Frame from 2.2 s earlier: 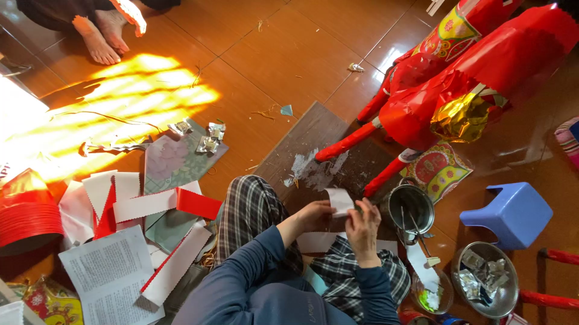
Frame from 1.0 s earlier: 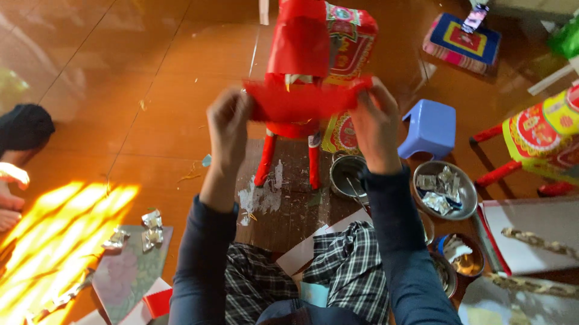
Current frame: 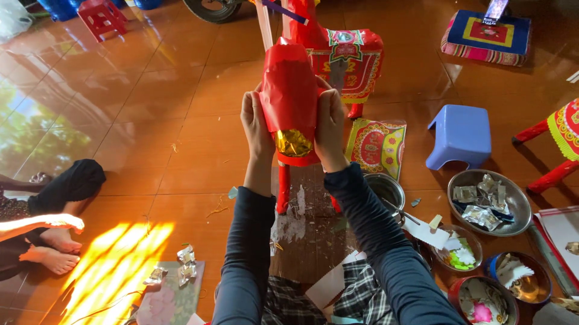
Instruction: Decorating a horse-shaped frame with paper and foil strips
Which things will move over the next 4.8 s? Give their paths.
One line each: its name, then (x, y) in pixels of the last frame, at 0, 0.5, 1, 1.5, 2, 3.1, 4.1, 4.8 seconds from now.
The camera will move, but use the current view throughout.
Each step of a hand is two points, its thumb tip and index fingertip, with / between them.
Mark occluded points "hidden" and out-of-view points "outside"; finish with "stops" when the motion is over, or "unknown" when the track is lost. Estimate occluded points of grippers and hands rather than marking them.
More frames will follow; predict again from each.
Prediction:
red paper strip with white back: hidden hidden hidden hidden hidden (337, 258) (317, 236) (318, 242)
thin glue brush: (387, 213) (387, 213) (387, 213) (387, 213) (387, 213) (387, 213) (389, 210) (378, 223)
left hand: (252, 87)/(263, 99) (271, 103)/(271, 84) (289, 134)/(281, 115) (273, 206)/(274, 199) (321, 280)/(319, 266) (313, 266)/(313, 267) (315, 264)/(307, 254) (315, 260)/(318, 258)
right hand: (327, 84)/(312, 78) (328, 98)/(326, 82) (325, 119)/(325, 92) (343, 220)/(337, 226) (335, 270)/(328, 263) (358, 247)/(353, 242) (390, 222)/(392, 220) (379, 245)/(381, 238)

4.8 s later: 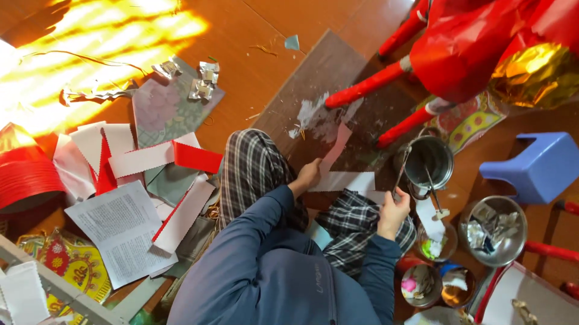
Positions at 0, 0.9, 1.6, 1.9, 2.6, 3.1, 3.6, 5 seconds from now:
thin glue brush: (402, 172) (395, 170) (354, 180) (347, 155) (327, 193) (345, 188) (347, 153) (393, 158)
left hand: (323, 162)/(324, 160) (320, 170)/(320, 155) (320, 161)/(319, 156) (315, 165)/(315, 156) (317, 152)/(311, 152) (327, 156)/(320, 155) (321, 161)/(321, 159) (334, 153)/(337, 151)
right hand: (390, 191)/(397, 186) (401, 185)/(399, 180) (357, 192)/(355, 184) (356, 182)/(358, 164) (336, 214)/(334, 202) (354, 218)/(352, 202) (350, 171)/(351, 153) (388, 181)/(395, 170)

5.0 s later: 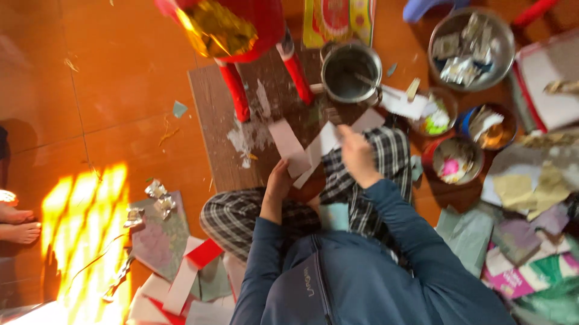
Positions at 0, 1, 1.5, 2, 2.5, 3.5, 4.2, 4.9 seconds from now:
red paper horse with gold muzzle: (244, 32) (244, 32) (244, 32) (244, 32) (244, 32) (244, 32) (244, 32) outside
red paper strip with white back: (289, 148) (260, 70) outside outside hidden hidden hidden hidden
left hand: (289, 158)/(292, 151) (197, 91)/(208, 67) outside outside outside outside outside outside
right hand: (343, 139)/(338, 126) (332, 62)/(329, 49) outside outside outside outside outside (244, 1)/outside

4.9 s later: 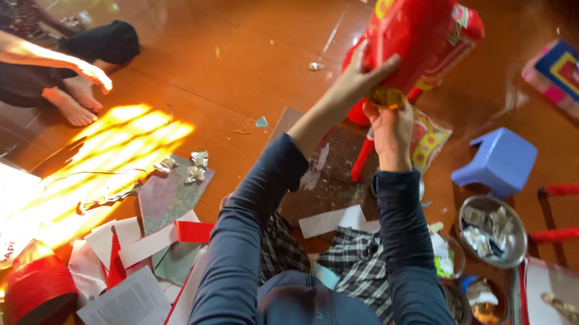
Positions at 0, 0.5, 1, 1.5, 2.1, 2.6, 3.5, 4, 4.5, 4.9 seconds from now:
red paper horse with gold muzzle: (394, 68) (387, 73) (384, 70) (383, 61) (393, 71) (389, 72) (391, 90) (391, 90) (359, 94) (337, 148)
left hand: (394, 61)/(373, 41) (397, 65)/(376, 39) (401, 59)/(376, 36) (398, 56)/(376, 35) (363, 26)/(389, 36) (355, 56)/(359, 54) (311, 77)/(333, 82) (364, 167)/(342, 144) (307, 161)/(306, 141) (290, 198)/(288, 179)
right hand: (384, 96)/(385, 85) (352, 108)/(350, 99) (392, 99)/(393, 85) (413, 86)/(388, 83) (398, 99)/(422, 78) (412, 101)/(422, 81) (400, 155)/(381, 144) (365, 231)/(355, 219) (359, 227)/(360, 215) (344, 217)/(356, 207)

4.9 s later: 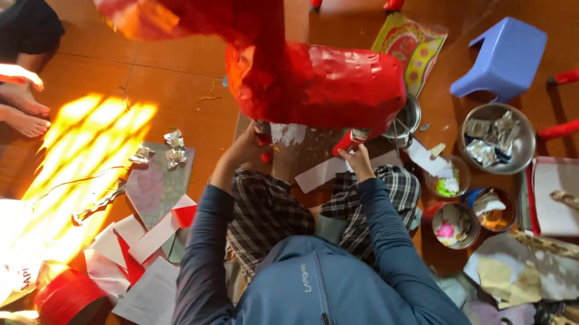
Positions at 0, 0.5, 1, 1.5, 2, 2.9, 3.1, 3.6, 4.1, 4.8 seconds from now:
red paper horse with gold muzzle: (303, 83) (312, 78) (308, 67) (306, 81) (307, 95) (278, 83) (276, 97) (268, 120) stops
printed white paper sheet: (97, 317) (97, 317) (97, 317) (97, 317) (97, 317) (97, 317) (97, 317) (97, 317) outside outside
left hand: (274, 148)/(266, 127) (275, 144)/(263, 124) (274, 149)/(258, 127) (268, 152)/(266, 147) (268, 158)/(261, 143) (222, 119)/(213, 124) (189, 146)/(174, 138) (209, 298)/(206, 297) (184, 324)/outside outside
right hand: (337, 150)/(347, 136) (339, 147)/(351, 135) (346, 128)/(353, 117) (352, 96)/(356, 88) (353, 146)/(351, 141) (305, 161)/(325, 151) (327, 163)/(327, 161) (319, 214)/(315, 212) (315, 235)/(310, 228) (308, 233)/(304, 225)

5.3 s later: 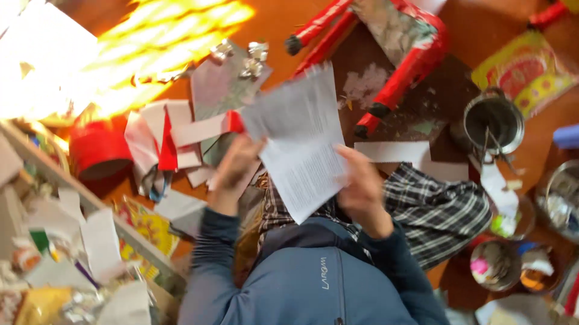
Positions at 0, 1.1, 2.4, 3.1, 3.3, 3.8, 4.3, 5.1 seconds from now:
red paper horse with gold muzzle: (403, 27) (403, 27) (403, 27) (403, 27) (403, 27) (399, 29) (369, 58) (343, 85)
printed white paper sheet: (306, 172) (332, 181) (339, 214) (363, 148) (338, 125) (338, 137) (320, 123) hidden
printed white paper sheet: (289, 108) (206, 186) (223, 177) stops
left hand: (256, 140)/(260, 144) (188, 143)/(158, 127) (343, 193)/(332, 192) (372, 170)/(362, 133) (340, 143)/(337, 116) (343, 139)/(339, 138) (324, 122)/(317, 128) (351, 148)/(349, 143)
right hand: (338, 176)/(336, 152) (338, 168)/(330, 157) (348, 187)/(342, 192) (353, 158)/(364, 142) (378, 148)/(389, 134) (370, 115)/(379, 82) (457, 155)/(467, 135) (410, 174)/(421, 150)

